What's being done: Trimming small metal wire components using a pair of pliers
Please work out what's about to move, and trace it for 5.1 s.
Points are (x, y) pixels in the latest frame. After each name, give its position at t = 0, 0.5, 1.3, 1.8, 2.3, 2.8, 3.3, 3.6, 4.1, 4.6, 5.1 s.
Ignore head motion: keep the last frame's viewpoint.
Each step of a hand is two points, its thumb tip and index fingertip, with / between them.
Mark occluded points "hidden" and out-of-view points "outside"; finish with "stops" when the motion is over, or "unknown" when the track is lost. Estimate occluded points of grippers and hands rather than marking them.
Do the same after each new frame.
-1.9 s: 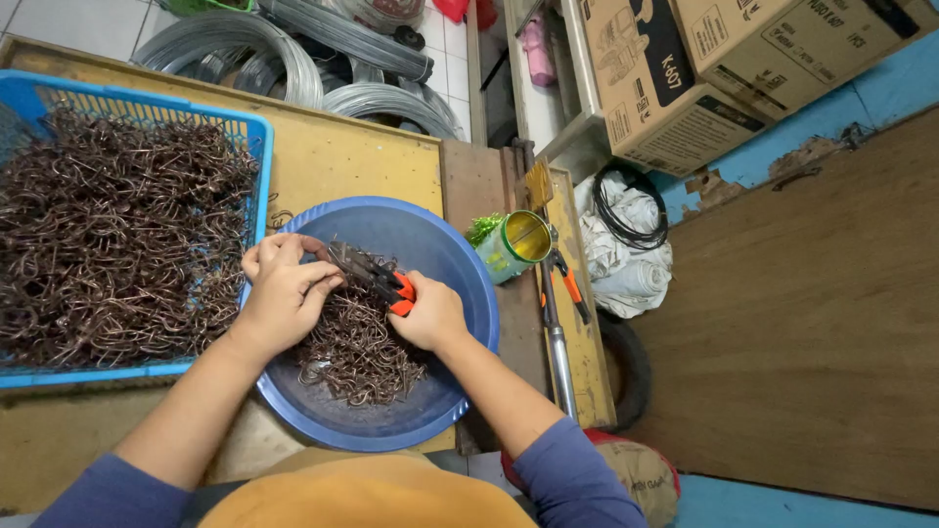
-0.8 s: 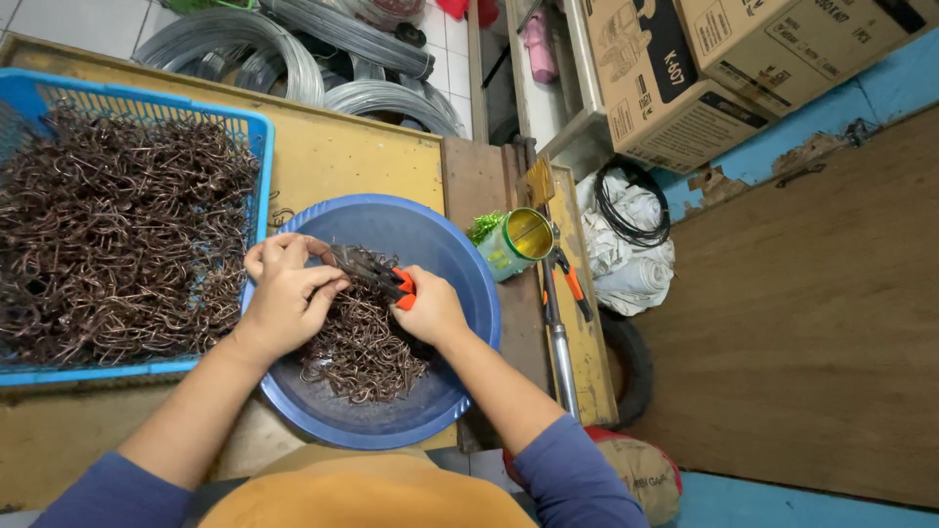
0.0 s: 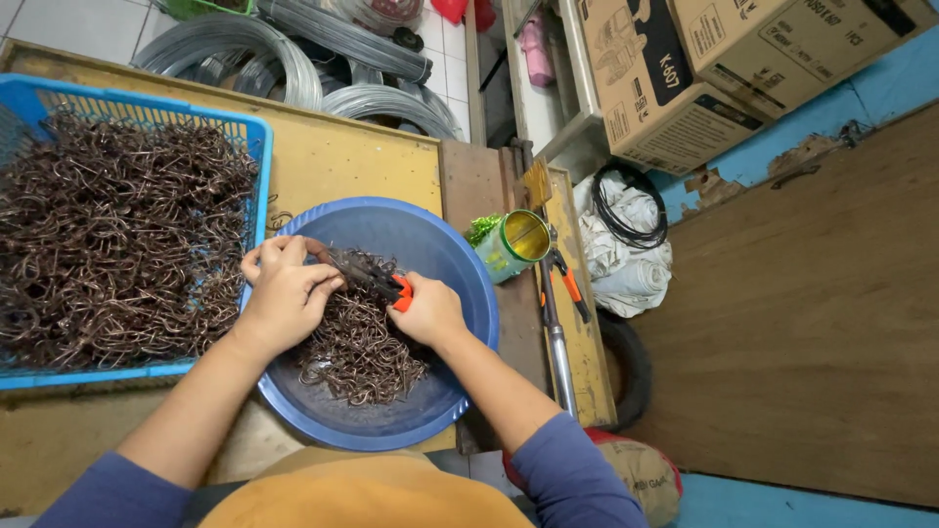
orange-handled pliers: (384, 285) (386, 282) (418, 270) (386, 287) (383, 289) (379, 295) (381, 289) (408, 266) (405, 269) stops
small bent copper-colored wire piece: hidden hidden hidden hidden hidden (202, 257) (286, 273) (361, 287) (355, 277) (331, 269) (331, 271)
left hand: (339, 282)/(336, 284) (339, 283)/(335, 284) (310, 255)/(313, 231) (206, 289)/(183, 249) (214, 290)/(204, 277) (214, 256)/(192, 247) (279, 281)/(275, 270) (362, 292)/(362, 278) (347, 284)/(357, 268) (334, 275)/(322, 262) (331, 287)/(334, 247)
right hand: (392, 308)/(404, 296) (400, 304)/(409, 288) (417, 285)/(420, 242) (406, 298)/(392, 243) (413, 303)/(398, 241) (414, 308)/(401, 241) (412, 307)/(406, 238) (418, 288)/(432, 227) (415, 289)/(431, 228) (404, 297)/(408, 265) (408, 298)/(411, 273)

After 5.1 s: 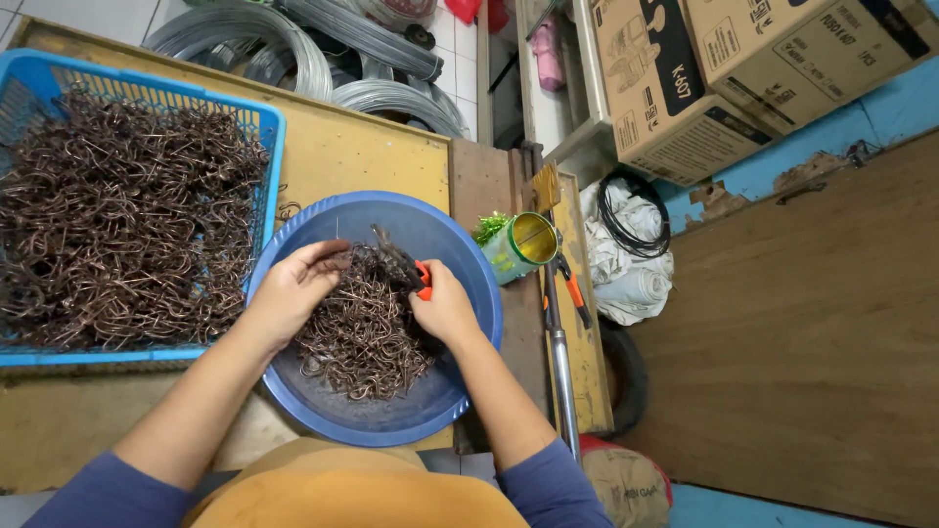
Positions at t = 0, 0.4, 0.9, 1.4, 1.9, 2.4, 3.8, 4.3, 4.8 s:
orange-handled pliers: (408, 270) (408, 269) (403, 274) (399, 275) (399, 276) (396, 279) (391, 286) (392, 297) (392, 298)
small bent copper-colored wire piece: (339, 265) (353, 267) (358, 275) (360, 275) (361, 277) (360, 276) (352, 269) stops
left hand: (338, 281)/(342, 241) (349, 267)/(352, 272) (354, 282)/(353, 291) (358, 289)/(353, 296) (361, 291)/(356, 298) (359, 288)/(356, 293) (354, 277)/(350, 281) stops
right hand: (413, 295)/(417, 271) (415, 296)/(421, 266) (414, 299)/(418, 265) (412, 301)/(416, 264) (410, 305)/(417, 267) (409, 306)/(416, 269) (397, 315)/(417, 304) (400, 276)/(426, 301) (403, 274)/(438, 294)

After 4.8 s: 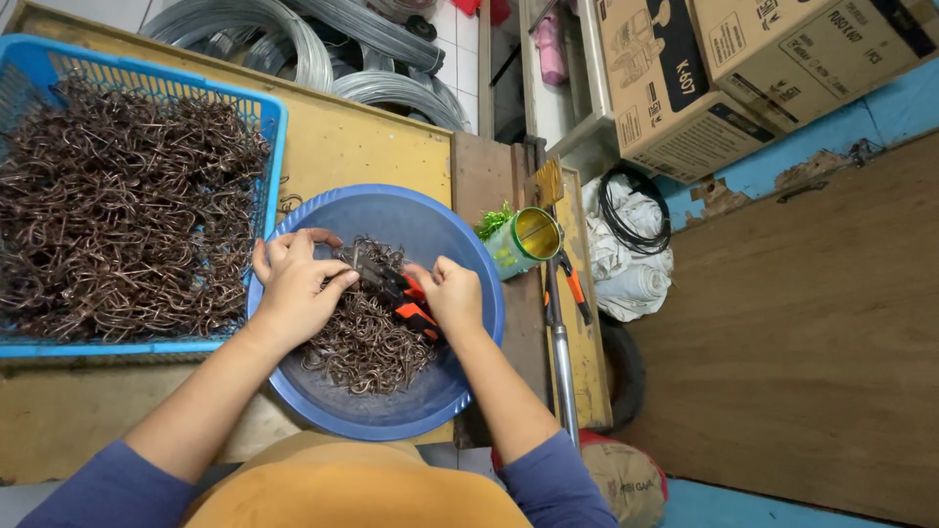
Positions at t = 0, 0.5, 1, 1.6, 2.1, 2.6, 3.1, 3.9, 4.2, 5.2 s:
orange-handled pliers: (395, 292) (394, 289) (395, 286) (398, 277) (396, 276) (397, 277) (396, 277) (400, 274) (403, 275) (391, 274)
right hand: (406, 268)/(441, 289) (421, 296)/(417, 302) (402, 326)/(409, 303) (406, 313)/(413, 295) (402, 318)/(413, 297) (401, 320)/(411, 301) (399, 318)/(409, 298) (409, 308)/(415, 259) (414, 306)/(413, 264) (384, 305)/(408, 257)

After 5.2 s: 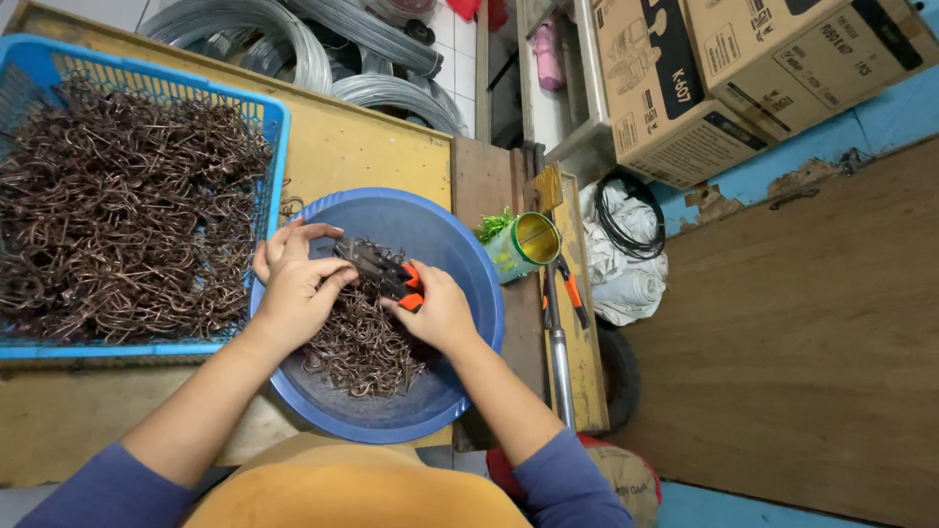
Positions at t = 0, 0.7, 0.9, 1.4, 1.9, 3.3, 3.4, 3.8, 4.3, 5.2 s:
orange-handled pliers: (392, 277) (392, 281) (391, 282) (392, 281) (436, 261) (418, 273) stops
small bunch of bent wire pieces: hidden hidden hidden hidden hidden hidden hidden (116, 219) (127, 220) (30, 203)
left hand: (356, 271)/(353, 272) (357, 272)/(354, 280) (356, 272)/(353, 278) (354, 274)/(352, 280) (355, 272)/(354, 278) (180, 250)/(133, 233) (178, 249)/(132, 230) (141, 227)/(105, 205) (133, 224)/(142, 216) (47, 196)/(37, 174)
right hand: (385, 308)/(409, 261) (398, 307)/(410, 290) (397, 308)/(411, 292) (399, 308)/(412, 292) (426, 280)/(437, 273) (425, 292)/(431, 233) stops

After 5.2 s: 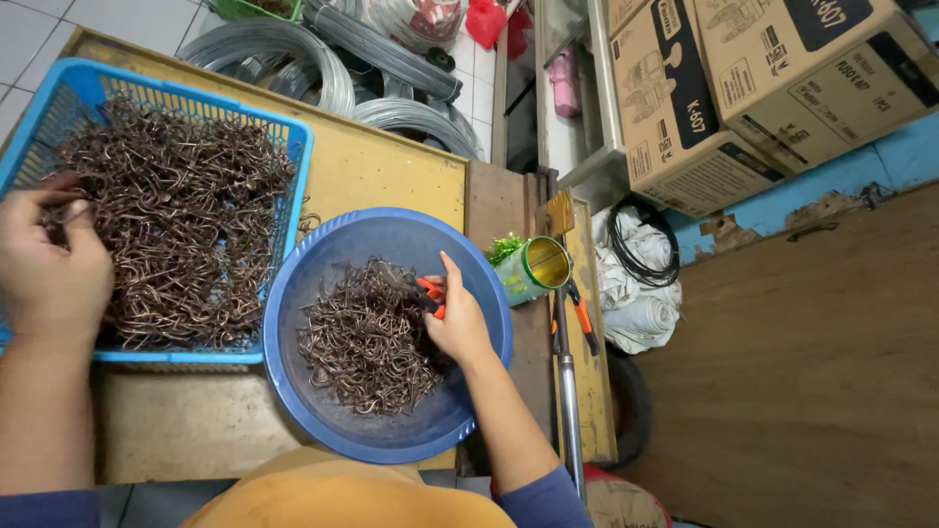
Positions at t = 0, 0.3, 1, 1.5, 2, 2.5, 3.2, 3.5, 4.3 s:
small bunch of bent wire pieces: (62, 214) (40, 206) (150, 209) (110, 207) (144, 214) (187, 233) hidden hidden (172, 235)
left hand: (78, 208)/(71, 188) (47, 196)/(65, 185) (150, 220)/(152, 202) (102, 221)/(115, 192) (152, 222)/(154, 197) (181, 248)/(180, 200) (223, 273)/(208, 264) (217, 259)/(192, 254) (173, 218)/(154, 208)

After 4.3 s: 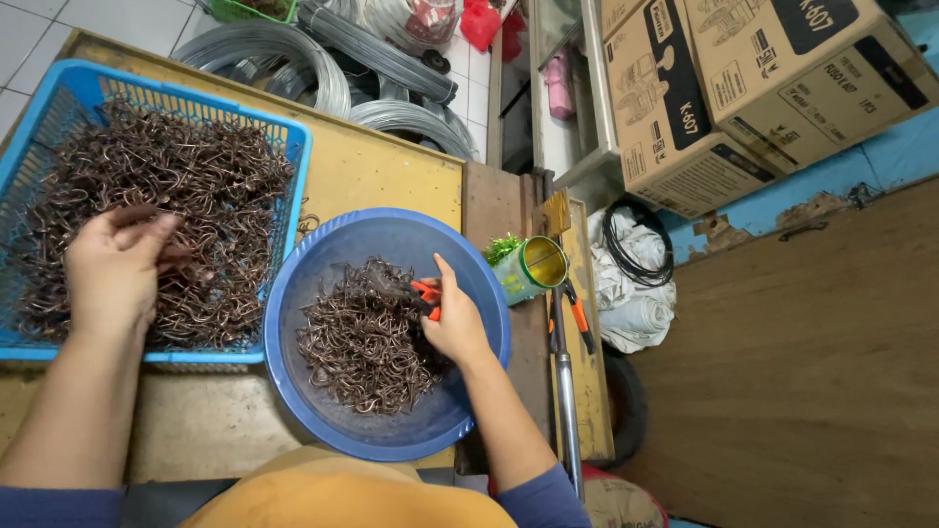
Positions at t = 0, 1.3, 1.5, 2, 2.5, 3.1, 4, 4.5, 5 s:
orange-handled pliers: (418, 295) (417, 297) (416, 297) (415, 296) (415, 297) (437, 284) (436, 282) (447, 281) (452, 269)
small bunch of bent wire pieces: (170, 238) (206, 218) (215, 227) (226, 222) (205, 222) (354, 298) stops
left hand: (171, 220)/(152, 210) (205, 225)/(199, 178) (209, 246)/(219, 179) (239, 232)/(233, 195) (210, 229)/(188, 183) (358, 298)/(362, 298) (352, 303)/(350, 292) stops
right hand: (427, 319)/(436, 255) (424, 319)/(433, 256) (425, 320)/(433, 256) (423, 320)/(432, 255) (425, 319)/(433, 256) (433, 301)/(446, 266) (426, 317)/(435, 264) (436, 309)/(445, 278) (438, 310)/(441, 275)

